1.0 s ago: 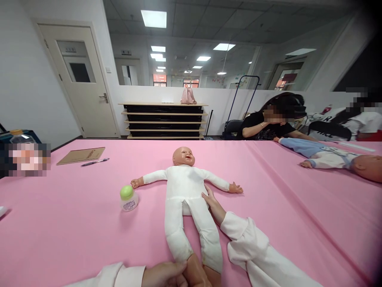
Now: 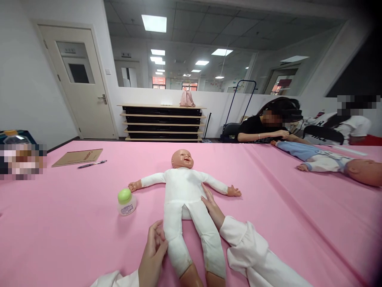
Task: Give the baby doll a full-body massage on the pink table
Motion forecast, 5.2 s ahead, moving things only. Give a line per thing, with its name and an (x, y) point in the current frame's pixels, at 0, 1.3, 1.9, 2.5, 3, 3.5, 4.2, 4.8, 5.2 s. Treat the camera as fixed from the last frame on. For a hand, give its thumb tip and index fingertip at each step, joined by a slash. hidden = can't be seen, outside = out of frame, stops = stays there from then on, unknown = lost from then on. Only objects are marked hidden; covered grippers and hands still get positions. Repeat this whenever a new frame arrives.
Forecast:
left hand: (167, 234)/(162, 221) (165, 223)/(161, 207) (164, 215)/(161, 199) (163, 215)/(161, 200) (163, 215)/(162, 199) (163, 215)/(161, 200) (162, 215)/(161, 200) (161, 214)/(161, 201) (137, 198)/(122, 190)
right hand: (202, 194)/(203, 183) (196, 197)/(199, 184) (195, 193)/(196, 185) (198, 194)/(197, 189) (197, 195)/(197, 189) (197, 196)/(197, 190) (198, 194)/(198, 189) (196, 196)/(196, 189) (192, 189)/(189, 184)

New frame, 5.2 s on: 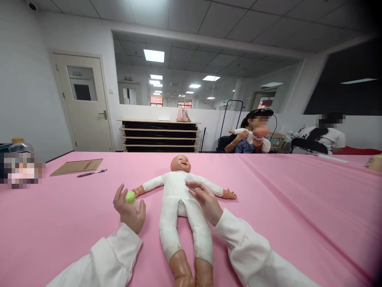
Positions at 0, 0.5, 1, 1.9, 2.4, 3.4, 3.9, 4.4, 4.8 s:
small bottle with green cap: (131, 204) (136, 200) (158, 210) (142, 202) stops
left hand: (141, 199)/(128, 189) (142, 199)/(128, 183) (157, 213)/(170, 206) (164, 219)/(169, 203) (170, 227)/(176, 210) (172, 228)/(179, 213) (178, 198)/(186, 185) (178, 154)/(170, 152) (178, 157)/(172, 155)
right hand: (195, 186)/(191, 183) (164, 198)/(158, 200) (167, 191)/(152, 199) (166, 193)/(148, 204) (174, 187)/(149, 200) (172, 185)/(150, 201) (183, 164)/(174, 166) unknown

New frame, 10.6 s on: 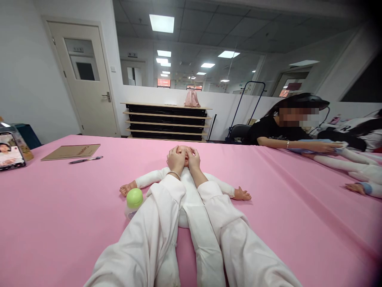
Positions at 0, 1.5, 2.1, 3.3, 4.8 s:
right hand: (188, 150)/(189, 148) (192, 152)/(189, 148) (191, 152)/(189, 148) (186, 161)/(192, 151) (189, 157)/(191, 150)

